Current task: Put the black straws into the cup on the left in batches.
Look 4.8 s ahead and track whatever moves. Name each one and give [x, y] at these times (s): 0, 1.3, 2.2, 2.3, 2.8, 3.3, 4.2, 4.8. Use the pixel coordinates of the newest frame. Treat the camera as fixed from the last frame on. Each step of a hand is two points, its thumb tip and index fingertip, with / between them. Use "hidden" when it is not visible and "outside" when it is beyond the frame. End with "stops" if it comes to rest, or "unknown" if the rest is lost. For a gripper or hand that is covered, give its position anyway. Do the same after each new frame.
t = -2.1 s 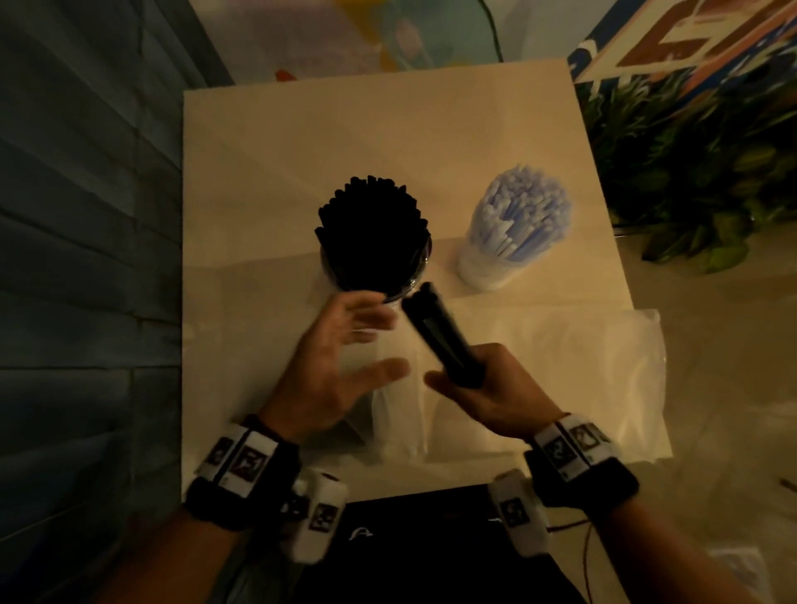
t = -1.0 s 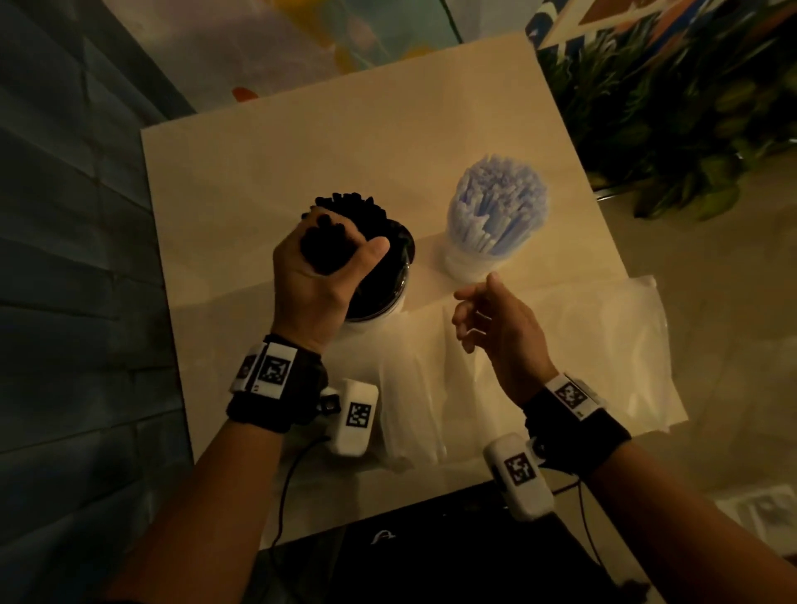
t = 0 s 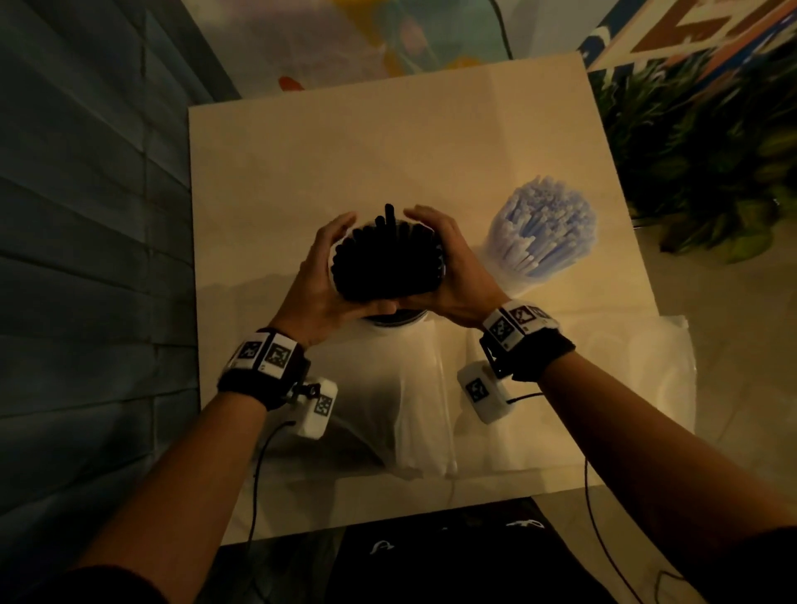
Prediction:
bunch of black straws: hidden hidden hidden hidden hidden [387, 404] [466, 230] hidden
clear plastic bag: [361, 399] [361, 399] [344, 413] [348, 411] [359, 423] [362, 423] [347, 430] [347, 430]
left hand: [395, 302]/[358, 220] [337, 333]/[301, 281] [278, 385]/[289, 392] [279, 386]/[292, 389] [278, 397]/[287, 396] [274, 383]/[279, 401] [406, 312]/[333, 244] [419, 279]/[363, 219]
right hand: [392, 297]/[411, 216] [455, 324]/[474, 288] unknown

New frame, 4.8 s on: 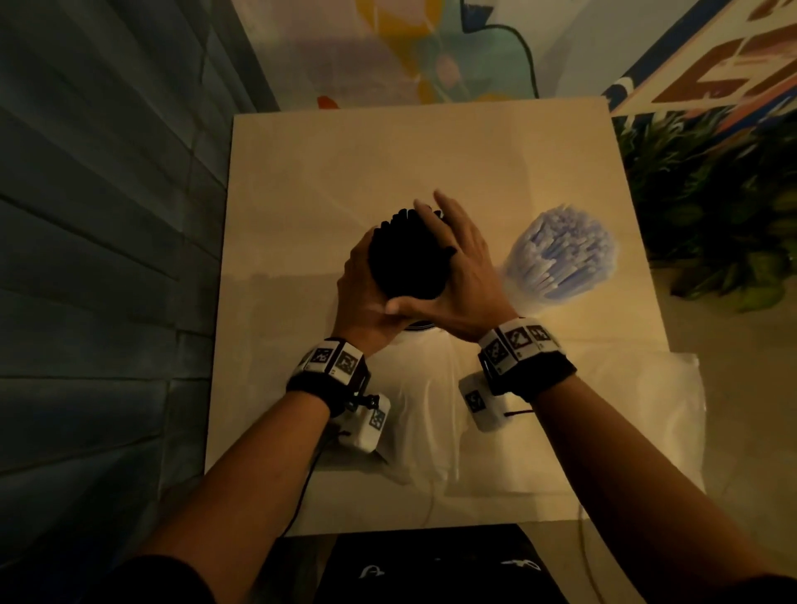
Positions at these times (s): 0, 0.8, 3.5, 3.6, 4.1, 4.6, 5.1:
bunch of black straws: hidden hidden [365, 406] [394, 391] [534, 365] [532, 218] [462, 263]
clear plastic bag: [367, 411] [367, 411] [372, 436] [360, 434] [361, 416] stops
left hand: [441, 289]/[392, 229] [437, 291]/[404, 237] [291, 383]/[282, 371] [276, 384]/[272, 382] [263, 400]/[252, 388] [422, 323]/[362, 250] [438, 307]/[379, 236]
right hand: [385, 301]/[423, 202] [426, 303]/[436, 245] [400, 422]/[401, 407] [413, 434]/[411, 415] [509, 378]/[525, 396] [468, 200]/[470, 238] [416, 303]/[465, 217]

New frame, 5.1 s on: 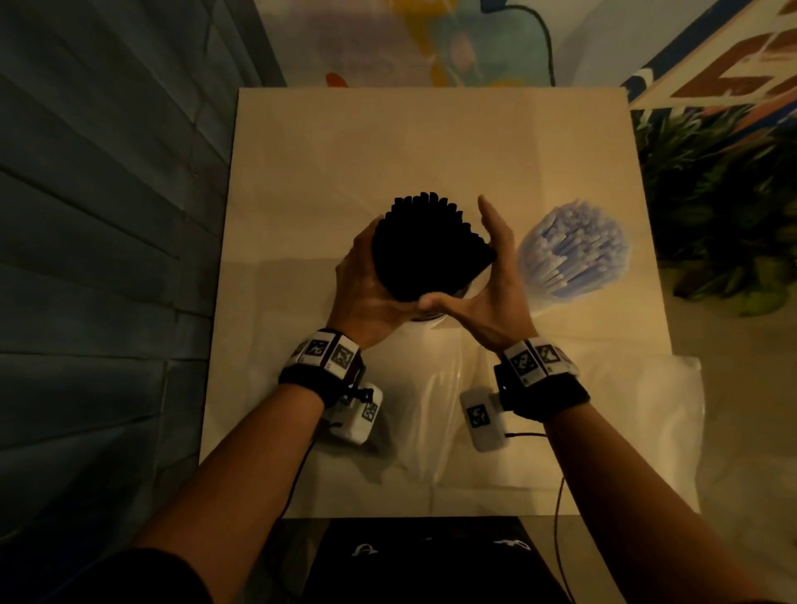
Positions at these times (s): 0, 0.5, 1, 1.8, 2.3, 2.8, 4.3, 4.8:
clear plastic bag: [361, 411] [361, 411] [361, 411] [350, 408] [352, 415] [354, 424] [345, 398] [345, 398]
left hand: [444, 300]/[386, 224] [432, 282]/[386, 215] [276, 373]/[250, 350] [283, 379]/[289, 360] unknown
right hand: [422, 295]/[477, 208] [410, 302]/[452, 208] [482, 370]/[477, 368] [425, 450]/[401, 412] unknown

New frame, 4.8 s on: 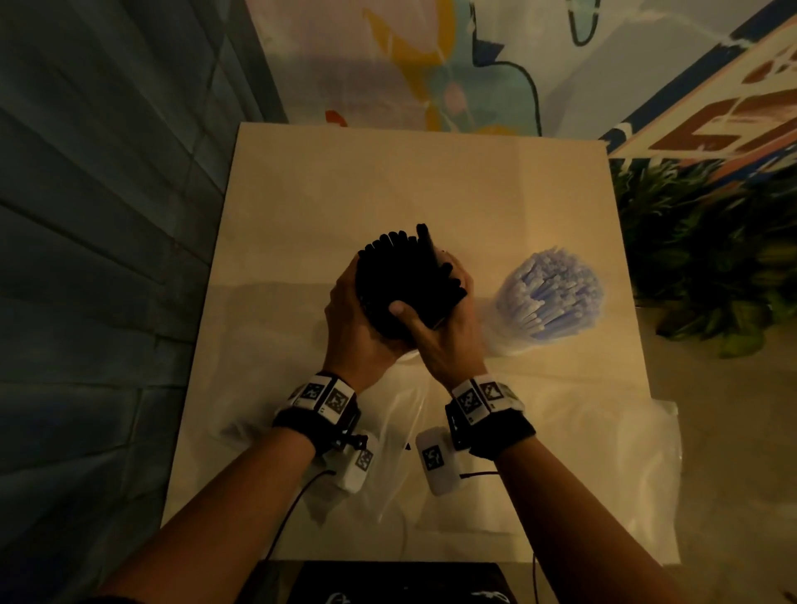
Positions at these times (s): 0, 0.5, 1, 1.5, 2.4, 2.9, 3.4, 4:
single black straw: hidden [462, 308] [417, 364] [417, 364] [522, 381] [442, 259] hidden hidden

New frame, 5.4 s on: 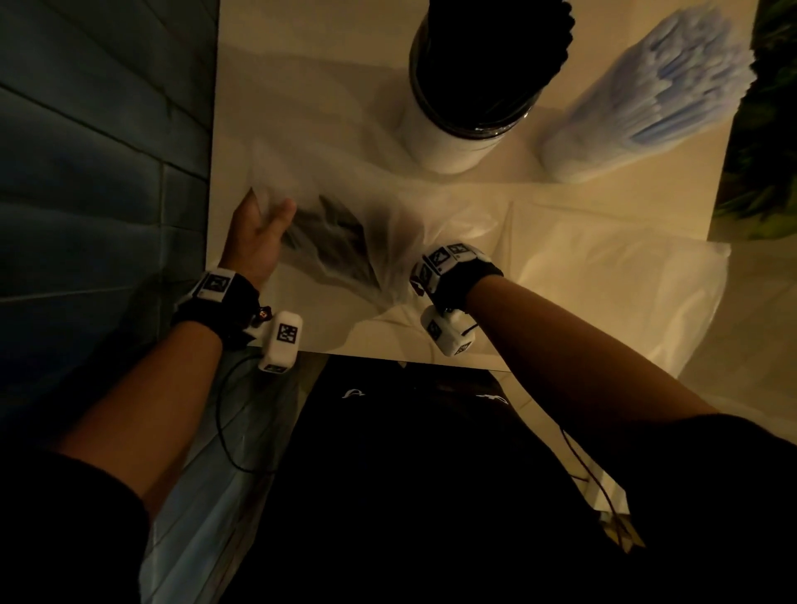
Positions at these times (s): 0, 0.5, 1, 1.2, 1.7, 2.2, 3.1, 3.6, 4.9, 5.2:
bunch of black straws: [336, 243] [354, 235] [372, 228] [382, 229] [458, 249] [561, 230] [422, 20] [729, 120] outside hidden
clear plastic bag: [364, 230] [378, 240] [392, 249] [396, 239] [367, 243] [416, 207] stops

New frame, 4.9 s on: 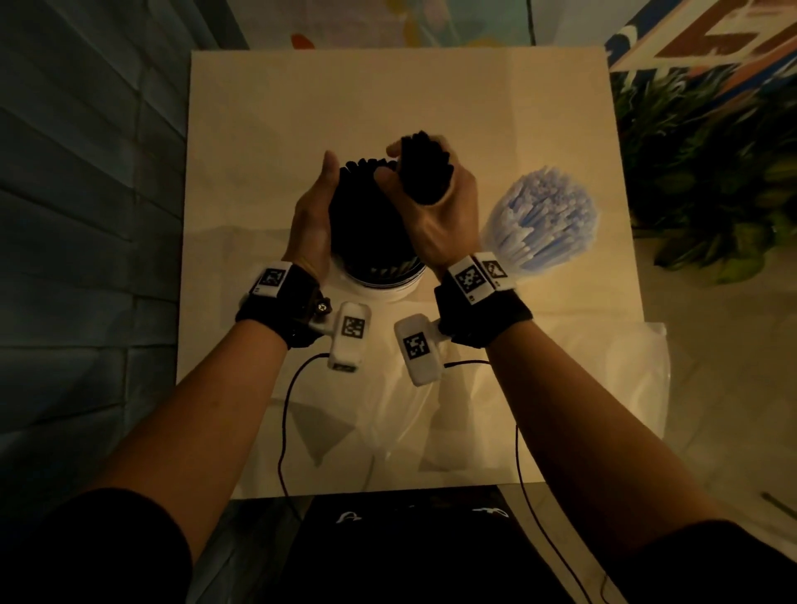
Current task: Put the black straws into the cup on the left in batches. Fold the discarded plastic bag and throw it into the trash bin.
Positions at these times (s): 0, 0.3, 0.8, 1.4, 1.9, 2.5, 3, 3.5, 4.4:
clear plastic bag: [349, 367] [349, 367] [349, 367] [349, 367] [349, 367] [314, 387] [314, 393] [326, 433] [348, 466]
left hand: [336, 154]/[369, 172] [349, 160]/[368, 183] [355, 236]/[336, 194] [388, 289]/[337, 187] [196, 370]/[191, 360] [209, 364]/[223, 362] [224, 409]/[224, 404] [219, 425]/[226, 442] [223, 408]/[229, 418]
right hand: [375, 169]/[390, 164] [393, 138]/[454, 60] [398, 262]/[445, 171] [382, 282]/[447, 180] [431, 398]/[437, 399] [382, 443]/[383, 448] [411, 453]/[412, 452] [461, 470]/[457, 468] [448, 351]/[443, 328]

